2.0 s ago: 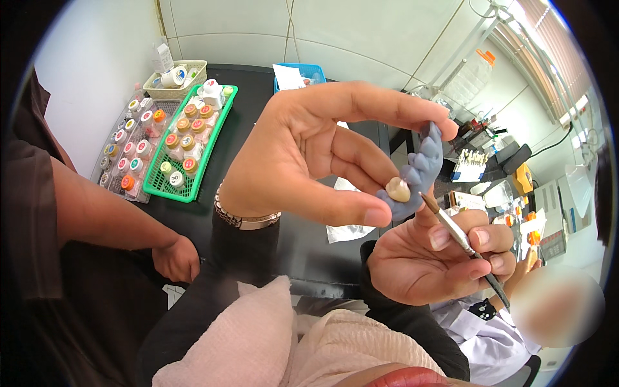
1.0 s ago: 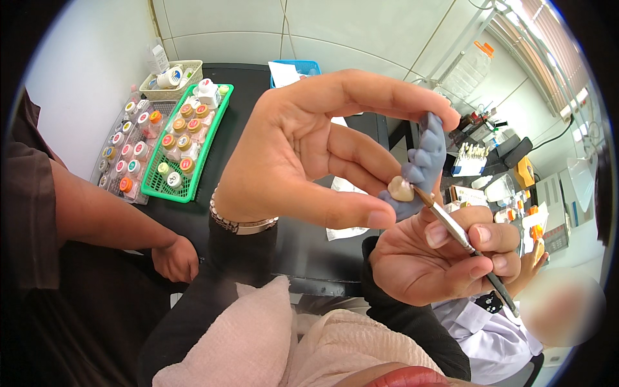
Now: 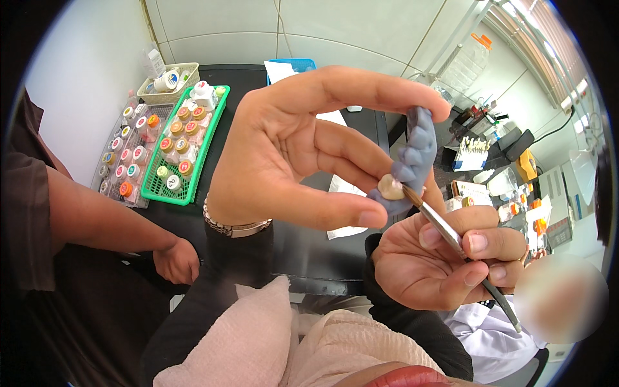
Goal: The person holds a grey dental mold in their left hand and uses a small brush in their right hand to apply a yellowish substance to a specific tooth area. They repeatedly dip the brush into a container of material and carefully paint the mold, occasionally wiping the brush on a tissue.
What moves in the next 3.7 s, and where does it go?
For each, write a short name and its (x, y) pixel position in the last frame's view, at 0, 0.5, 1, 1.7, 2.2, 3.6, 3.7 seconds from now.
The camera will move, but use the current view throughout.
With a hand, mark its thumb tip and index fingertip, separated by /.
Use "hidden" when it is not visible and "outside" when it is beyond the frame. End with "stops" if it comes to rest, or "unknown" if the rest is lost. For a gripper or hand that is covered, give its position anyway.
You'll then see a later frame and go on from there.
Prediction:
grey dental mold with tooth crown: (413, 163) (412, 166) (412, 168) (415, 165) (414, 162) (336, 125) (334, 128)
small black-handled brush: (458, 247) (464, 248) (465, 252) (469, 245) (470, 243) (525, 275) (515, 270)
left hand: (369, 231)/(409, 79) (362, 232)/(407, 79) (357, 237)/(413, 85) (359, 234)/(415, 80) (359, 234)/(414, 77) (322, 207)/(334, 40) (301, 208)/(318, 37)
right hand: (492, 278)/(481, 261) (502, 281)/(494, 256) (505, 283)/(491, 256) (508, 274)/(502, 242) (508, 273)/(502, 242) (529, 264)/(529, 253) (520, 262)/(522, 253)

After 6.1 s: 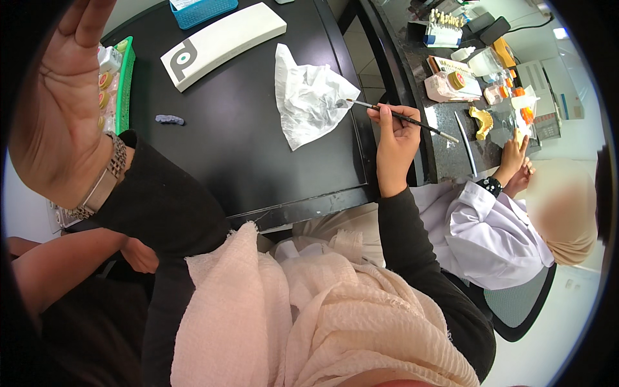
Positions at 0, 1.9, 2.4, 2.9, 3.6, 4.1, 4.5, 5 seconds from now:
grey dental mold with tooth crown: hidden hidden hidden hidden (507, 214) (567, 148) (552, 157) (567, 147)
small black-handled brush: (401, 117) (492, 156) (492, 160) (497, 167) (546, 238) (526, 295) (513, 282) (508, 279)
right hand: (386, 110)/(391, 109) (490, 150)/(494, 149) (487, 155)/(495, 151) (498, 163)/(503, 158) unknown

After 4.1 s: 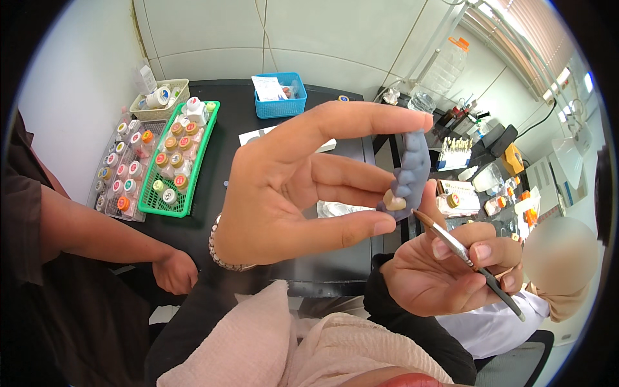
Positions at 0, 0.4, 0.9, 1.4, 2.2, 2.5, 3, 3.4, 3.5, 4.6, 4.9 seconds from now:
grey dental mold with tooth crown: (411, 176) (410, 179) (411, 176) (413, 183) (414, 183) (413, 181) (410, 175) (410, 174) (411, 173) (385, 158) (389, 190)
small black-handled brush: (468, 259) (461, 260) (459, 261) (467, 256) (470, 253) (467, 250) (467, 255) (466, 255) (467, 255) (513, 257) (493, 270)
left hand: (376, 224)/(398, 101) (376, 229)/(392, 102) (377, 228)/(385, 95) (372, 241)/(403, 108) (370, 234)/(404, 104) (371, 230)/(401, 101) (374, 226)/(396, 100) (372, 226)/(397, 100) (373, 225)/(396, 101) (371, 200)/(379, 92) (375, 227)/(379, 129)
right hand: (484, 276)/(513, 261) (486, 280)/(505, 249) (488, 273)/(476, 248) (492, 272)/(505, 240) (492, 265)/(505, 249) (493, 261)/(508, 249) (498, 270)/(512, 260) (504, 280)/(514, 264) (504, 283)/(514, 266) (519, 284)/(523, 267) (490, 265)/(499, 262)

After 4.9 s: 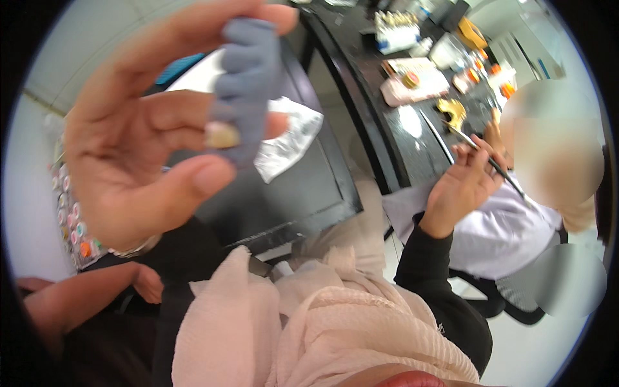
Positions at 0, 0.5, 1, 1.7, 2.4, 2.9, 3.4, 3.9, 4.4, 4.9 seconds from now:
grey dental mold with tooth crown: (242, 94) (284, 115) (271, 111) (78, 78) (121, 33) (112, 38) (128, 37) (146, 38) (145, 44) (138, 47)
small black-handled brush: (488, 160) (465, 152) (464, 147) (482, 193) (426, 176) (416, 181) (456, 165) (465, 153) (462, 142) (458, 151)
left hand: (222, 175)/(201, 17) (284, 174)/(261, 27) (260, 179)/(240, 18) unknown
right hand: (484, 154)/(494, 149) (452, 149)/(460, 144) (454, 142)/(459, 138) (558, 246)/(592, 219) (445, 194)/(546, 168) (440, 220)/(568, 194) (490, 227)/(545, 135) (537, 223)/(557, 106) (513, 219)/(565, 108) (478, 195)/(563, 100)

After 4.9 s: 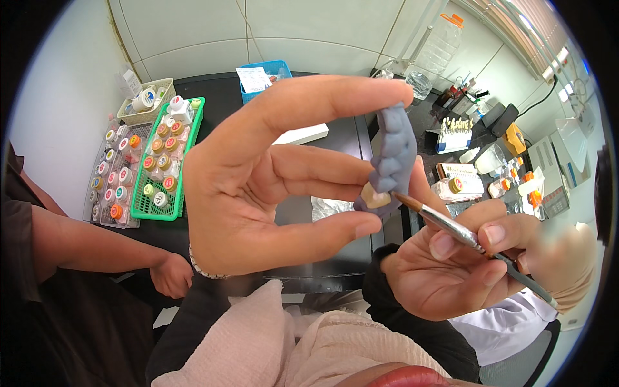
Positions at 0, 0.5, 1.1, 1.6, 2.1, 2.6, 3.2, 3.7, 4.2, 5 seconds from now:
grey dental mold with tooth crown: (393, 160) (383, 136) (361, 121) (355, 113) (369, 117) (361, 114) (365, 118) (349, 108) (362, 132) (400, 142)
small black-handled brush: (476, 245) (513, 228) (477, 241) (443, 250) (428, 235) (410, 234) (410, 240) (442, 222) (444, 126) (482, 188)
crumpled white tissue: (332, 207) (332, 207) (352, 195) (380, 187) (384, 187) (368, 183) (367, 184) (388, 174) (334, 212) (334, 212)
left hand: (361, 228)/(368, 61) (346, 199)/(340, 47) (328, 179)/(323, 48) (336, 169)/(325, 50) (349, 163)/(352, 64) (344, 161)/(344, 61) (345, 164)/(353, 65) (333, 155)/(336, 59) (328, 180)/(342, 61) (363, 202)/(359, 53)
right hand: (480, 262)/(533, 224) (544, 238)/(535, 218) (358, 130)/(360, 130) (396, 155)/(416, 140) (384, 156)/(394, 140) (373, 153)/(383, 138) (378, 151)/(385, 136) (423, 124)/(424, 116) (473, 102)/(437, 108) (512, 198)/(511, 169)

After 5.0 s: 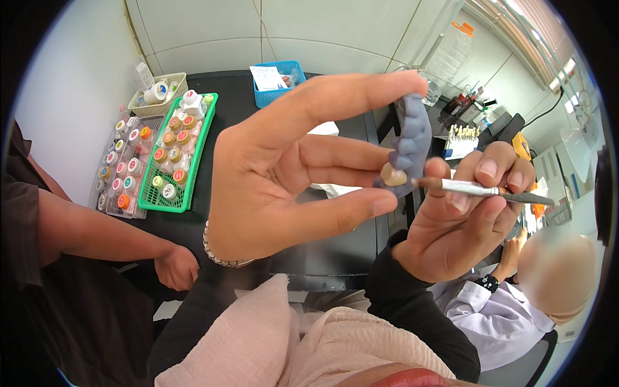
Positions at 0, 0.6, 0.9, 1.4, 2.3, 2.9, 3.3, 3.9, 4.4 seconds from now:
grey dental mold with tooth crown: (411, 145) (408, 143) (405, 141) stops
small black-handled brush: (486, 192) (481, 192) (482, 194) (481, 193) (476, 196) (477, 195) (477, 195) (474, 192) (475, 200)
left hand: (375, 200)/(377, 61) (374, 200)/(375, 60) (374, 198)/(374, 56) (370, 193)/(372, 54) stops
right hand: (512, 202)/(513, 175) (498, 203)/(510, 176) (498, 206)/(511, 178) (498, 206)/(510, 179) (495, 214)/(511, 184) (496, 210)/(512, 182) (498, 214)/(513, 184) (492, 204)/(510, 184) (497, 217)/(512, 192)

